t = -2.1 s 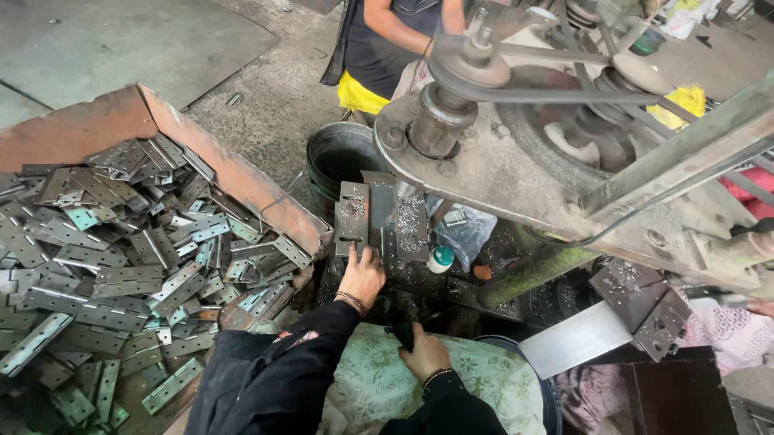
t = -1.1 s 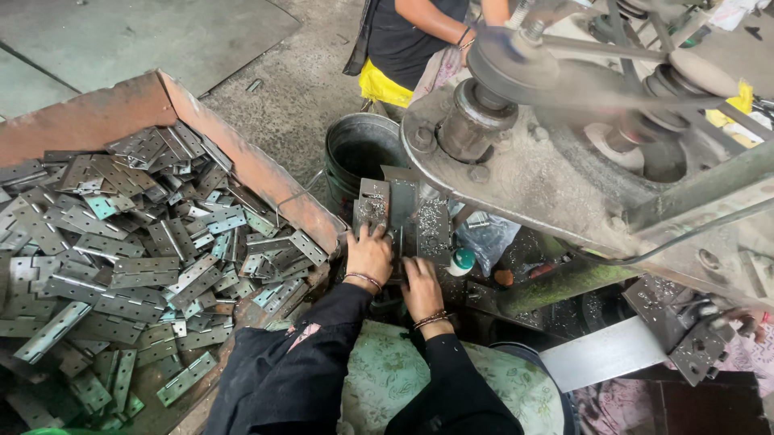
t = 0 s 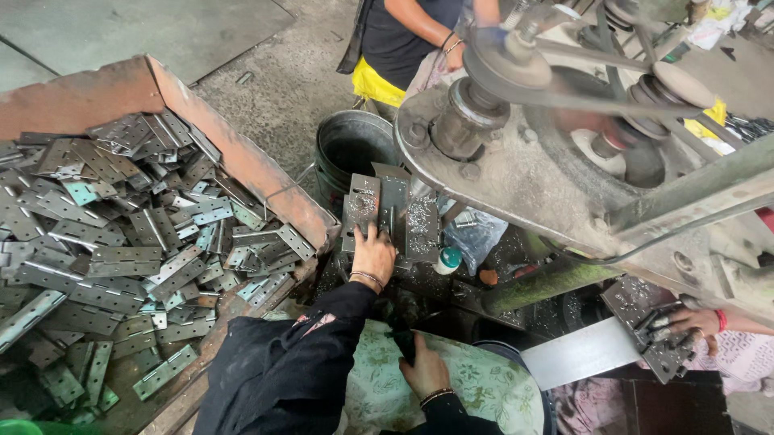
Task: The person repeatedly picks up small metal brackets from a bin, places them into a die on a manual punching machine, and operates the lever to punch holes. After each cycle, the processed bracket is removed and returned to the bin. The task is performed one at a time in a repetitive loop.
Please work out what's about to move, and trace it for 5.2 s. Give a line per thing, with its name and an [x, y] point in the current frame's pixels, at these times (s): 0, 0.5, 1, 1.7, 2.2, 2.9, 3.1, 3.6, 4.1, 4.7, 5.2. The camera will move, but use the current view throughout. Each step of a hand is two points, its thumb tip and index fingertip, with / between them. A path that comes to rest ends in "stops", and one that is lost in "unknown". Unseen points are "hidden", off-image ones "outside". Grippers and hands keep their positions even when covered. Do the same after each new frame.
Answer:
black-gripped machine lever: [405, 343] [393, 347] [390, 350] [395, 345] [411, 335] [406, 336] [408, 341] [406, 339] [402, 338] [403, 341] [420, 349]
steel hinge bracket: [392, 221] [390, 217] [391, 211] [393, 201] [392, 208] stops
steel hinge bracket: [166, 372] [166, 372] [166, 372] [166, 372] [166, 372] [167, 375] [170, 374] [174, 370] [192, 333] [190, 359] [188, 383]
left hand: [387, 252]/[383, 247] [389, 248]/[383, 245] [385, 243]/[382, 239] [388, 241]/[386, 224] [325, 255]/[327, 235] [212, 346]/[216, 332] [213, 339]/[216, 329] [209, 340]/[213, 321] [218, 339]/[217, 311] [210, 357]/[222, 339] [205, 351]/[193, 320]
right hand: [402, 361]/[417, 331] [394, 367]/[409, 337] [390, 369]/[407, 341] [395, 364]/[411, 336] [420, 341]/[432, 315] [423, 340]/[435, 316] [423, 342]/[435, 318] [422, 342]/[434, 319] [419, 343]/[431, 320] [416, 351]/[428, 324] [408, 353]/[421, 325]

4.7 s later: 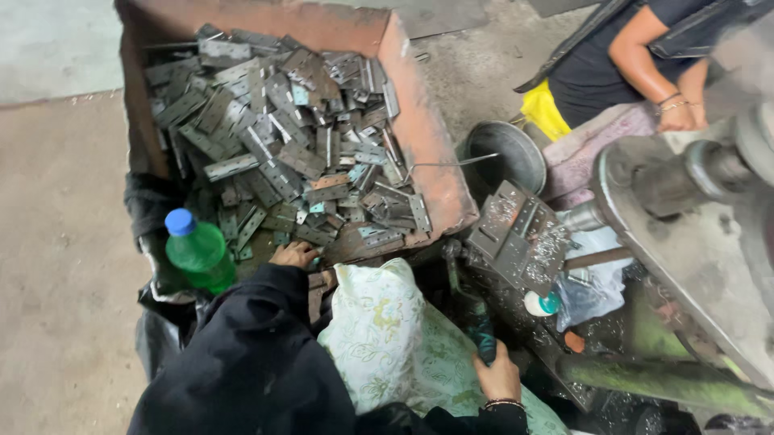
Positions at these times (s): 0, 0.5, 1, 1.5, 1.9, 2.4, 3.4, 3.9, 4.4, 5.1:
black-gripped machine lever: [483, 338] [490, 348] [495, 359] [501, 372] [506, 385] stops
steel hinge bracket: [305, 251] [314, 268] [577, 360] [564, 337] [554, 315] [552, 317] [669, 381] [574, 347] [564, 345] [573, 362]
left hand: [306, 260]/[319, 252] [316, 252]/[320, 223] [498, 304]/[513, 270] [485, 299]/[490, 271] [481, 295]/[492, 267] [484, 294]/[492, 267] [499, 308]/[512, 292] [514, 319]/[525, 306] [504, 322]/[517, 306] [503, 327]/[527, 311]
right hand: [473, 356]/[495, 340] [466, 354]/[489, 337] [505, 339]/[513, 331] [505, 343]/[506, 331] [493, 329]/[504, 323] [496, 334]/[505, 324] [556, 363]/[563, 341] [507, 355]/[491, 354] [503, 358]/[501, 345] [513, 374]/[499, 352]

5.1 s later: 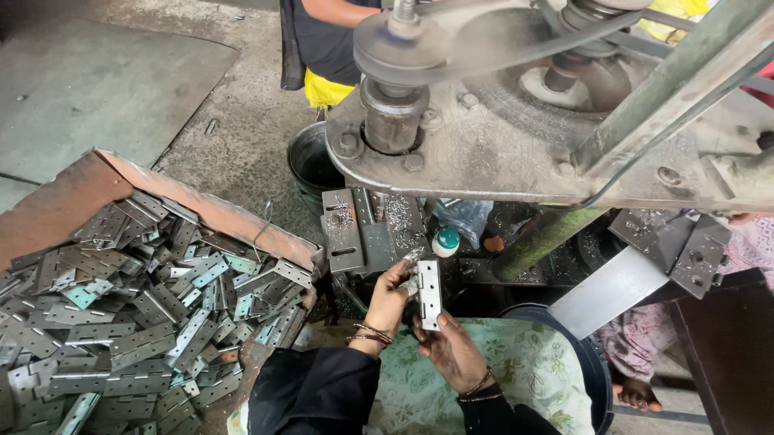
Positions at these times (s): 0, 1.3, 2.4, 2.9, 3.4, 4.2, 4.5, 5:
black-gripped machine lever: [428, 340] [428, 340] [428, 340] [428, 340] [428, 340] [416, 320] [415, 328] [414, 333]
steel hinge bracket: [428, 294] [467, 251] [425, 287] [419, 287] [414, 286] [380, 244] [376, 239] [374, 228]
left hand: [414, 286]/[419, 257] [407, 277]/[408, 250] [410, 275]/[401, 252] [402, 276]/[394, 252] [397, 272]/[387, 251] [379, 273]/[374, 258] [377, 258]/[370, 255] [377, 250]/[370, 243]
right hand: [442, 316]/[423, 309] [454, 277]/[446, 268] [447, 298]/[430, 304] [439, 296]/[428, 307] [435, 294]/[428, 302] [415, 320]/[414, 297] [424, 351]/[427, 309] [422, 352]/[429, 313]

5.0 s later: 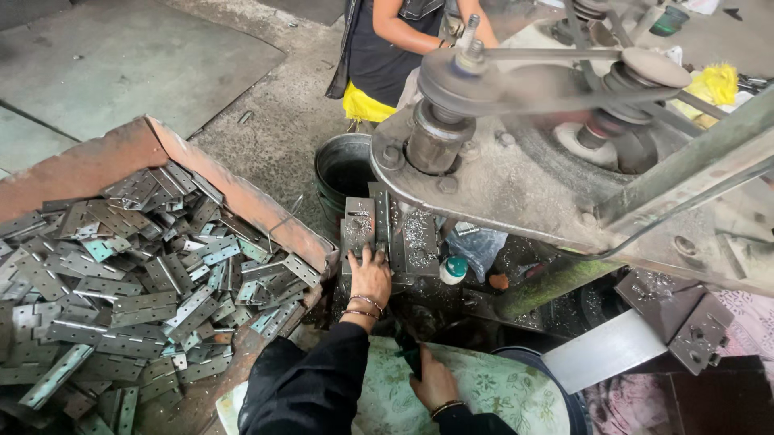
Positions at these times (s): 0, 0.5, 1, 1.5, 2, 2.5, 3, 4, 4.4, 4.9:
black-gripped machine lever: [410, 354] [409, 349] [414, 349] [414, 345] [407, 350] [414, 350] [413, 354] [419, 352] [409, 317] [406, 355]
steel hinge bracket: [388, 242] [387, 231] [388, 223] [387, 215] [386, 208] [388, 242] [387, 267] [388, 258] [389, 249] [386, 238]
left hand: [387, 263]/[380, 255] [388, 256]/[385, 247] [389, 263]/[383, 253] [384, 253]/[382, 242] [382, 247]/[380, 240] [385, 279]/[381, 274] [383, 294]/[383, 282] [369, 270]/[369, 249] [389, 280]/[384, 270] [387, 266]/[381, 256]
right hand: [411, 375]/[425, 337] [409, 376]/[421, 346] [414, 367]/[425, 332] [415, 364]/[428, 331] [410, 373]/[421, 345] [414, 366]/[427, 332] [411, 371]/[427, 335] [406, 281]/[397, 259] [406, 320]/[412, 286] [406, 374]/[418, 343]

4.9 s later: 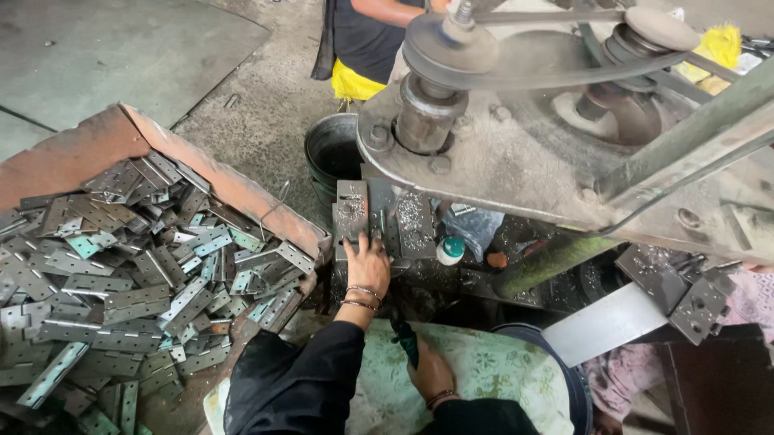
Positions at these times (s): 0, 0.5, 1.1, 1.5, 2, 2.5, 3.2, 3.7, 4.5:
black-gripped machine lever: [406, 341] [408, 338] [413, 341] [413, 335] [413, 335] [417, 339] [412, 334] [425, 339] [442, 326]
steel hinge bracket: [382, 226] [382, 216] [383, 210] [382, 207] [382, 196] [381, 204] [385, 197] stops
left hand: [385, 254]/[378, 244] [383, 242]/[376, 240] [381, 238]/[373, 240] [382, 246]/[377, 238] [381, 237]/[377, 227] [379, 233]/[375, 221] [383, 235]/[379, 228] [311, 258]/[311, 238] [220, 348]/[201, 329]
right hand: [407, 360]/[418, 329] [410, 356]/[423, 325] [412, 358]/[424, 325] [414, 354]/[424, 323] [411, 355]/[424, 328] [414, 355]/[428, 321] [412, 360]/[424, 329] [421, 354]/[429, 323] [448, 341]/[438, 324]

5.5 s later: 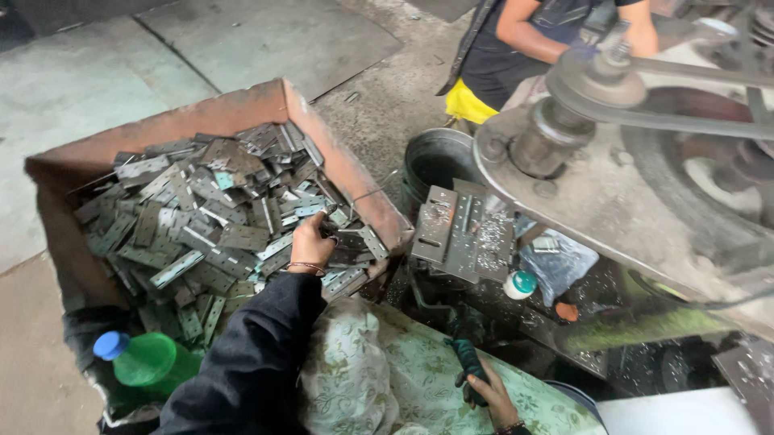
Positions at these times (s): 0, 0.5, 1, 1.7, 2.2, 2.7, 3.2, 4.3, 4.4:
black-gripped machine lever: [470, 366] [463, 368] [456, 352] [448, 350] stops
steel hinge bracket: [340, 238] [454, 257] [452, 250] [455, 240] [460, 225] [458, 229] [459, 222] stops
left hand: [328, 236]/[323, 210] [436, 267]/[438, 247] [447, 274]/[438, 270] [449, 264]/[445, 259] [451, 249]/[449, 243] [450, 255]/[446, 249] [449, 257]/[444, 248] [451, 255]/[448, 242] [450, 251]/[449, 237]
right hand: [471, 373]/[465, 356] [467, 374]/[465, 355] [448, 371]/[465, 349] [442, 367]/[464, 340] [444, 367]/[462, 345] [444, 363]/[464, 339] stops

